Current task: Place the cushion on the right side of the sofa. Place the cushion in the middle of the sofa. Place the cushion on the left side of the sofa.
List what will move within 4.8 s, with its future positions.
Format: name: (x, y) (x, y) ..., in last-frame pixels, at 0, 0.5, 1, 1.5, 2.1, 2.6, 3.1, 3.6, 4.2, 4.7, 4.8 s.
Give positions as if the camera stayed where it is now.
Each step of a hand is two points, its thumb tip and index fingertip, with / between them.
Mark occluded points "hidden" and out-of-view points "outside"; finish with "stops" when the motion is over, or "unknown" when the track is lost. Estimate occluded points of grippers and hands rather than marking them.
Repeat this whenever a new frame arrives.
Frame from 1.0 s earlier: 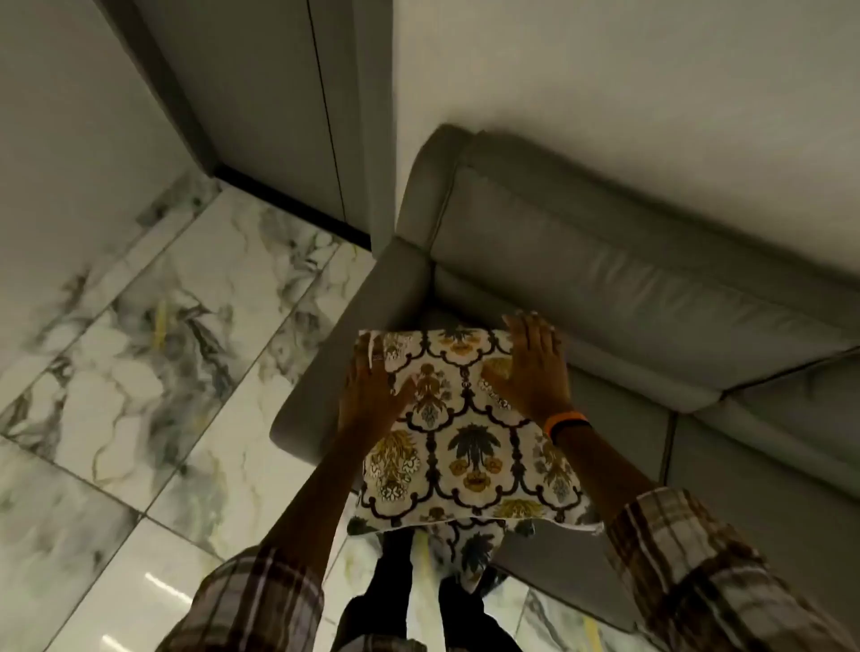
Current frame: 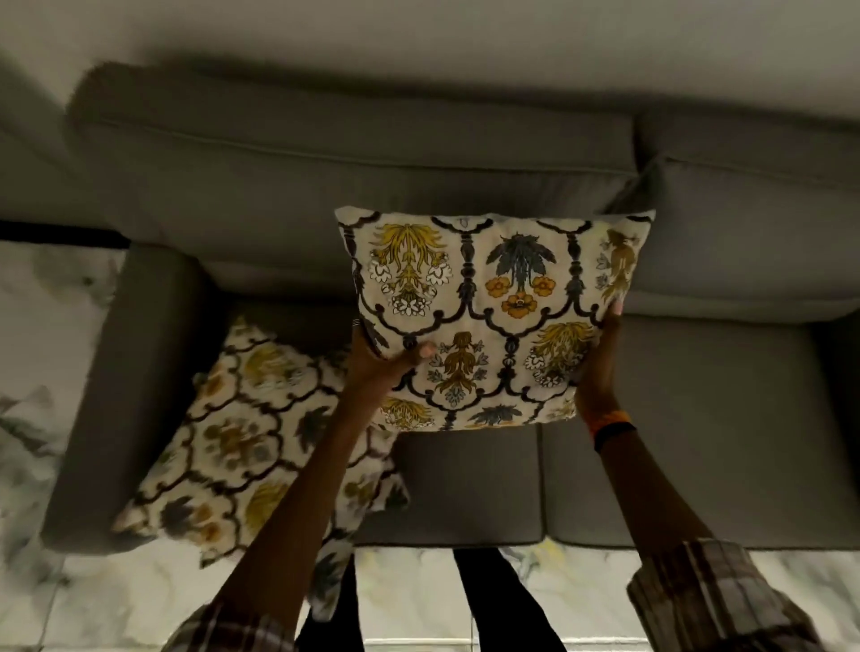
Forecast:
floral patterned cushion: (490, 317) (550, 315) (541, 315) stops
floral patterned cushion: (255, 450) (255, 450) (255, 450) (295, 450) (328, 394) (635, 354) (790, 340) (794, 341) (795, 350) stops
floral patterned cushion: (387, 489) (387, 489) (387, 489) (387, 489) (387, 489) (387, 489) (387, 489) (387, 489) (387, 489) (278, 428) (265, 427)
left hand: (428, 358)/(396, 305) (524, 342)/(495, 307) (502, 336)/(447, 321) (230, 447)/(173, 470) (220, 431)/(188, 451) (636, 354)/(561, 348) (846, 353)/(783, 318) (819, 360)/(768, 318) (561, 433)/(537, 401) (270, 440)/(208, 431) (258, 438)/(218, 427)
right hand: (616, 310)/(598, 298) (645, 314)/(628, 302) (596, 352)/(606, 353) (286, 399)/(310, 360) (383, 333)/(382, 338) (784, 363)/(778, 342) outside outside (587, 417)/(591, 407) (343, 418)/(378, 400) (334, 405)/(370, 400)

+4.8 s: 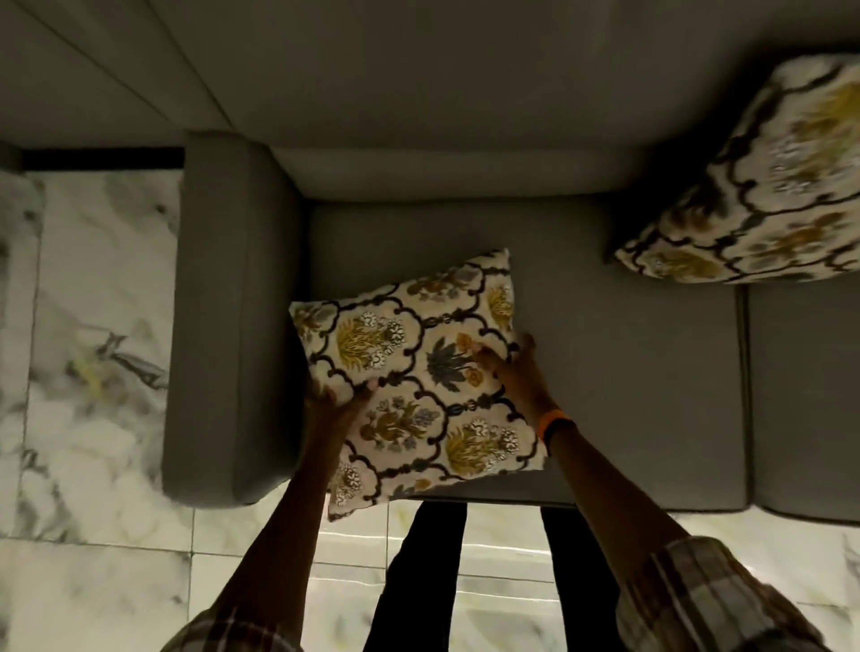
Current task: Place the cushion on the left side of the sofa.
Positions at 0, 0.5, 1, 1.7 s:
floral patterned cushion: (417, 383) (389, 191) (368, 191) (445, 185)
left hand: (379, 384)/(327, 370) (333, 260)/(282, 211) (337, 236)/(281, 225) (739, 291)/(650, 227)
right hand: (474, 341)/(510, 333) (446, 259)/(483, 206) (424, 239)/(481, 202) (820, 294)/outside

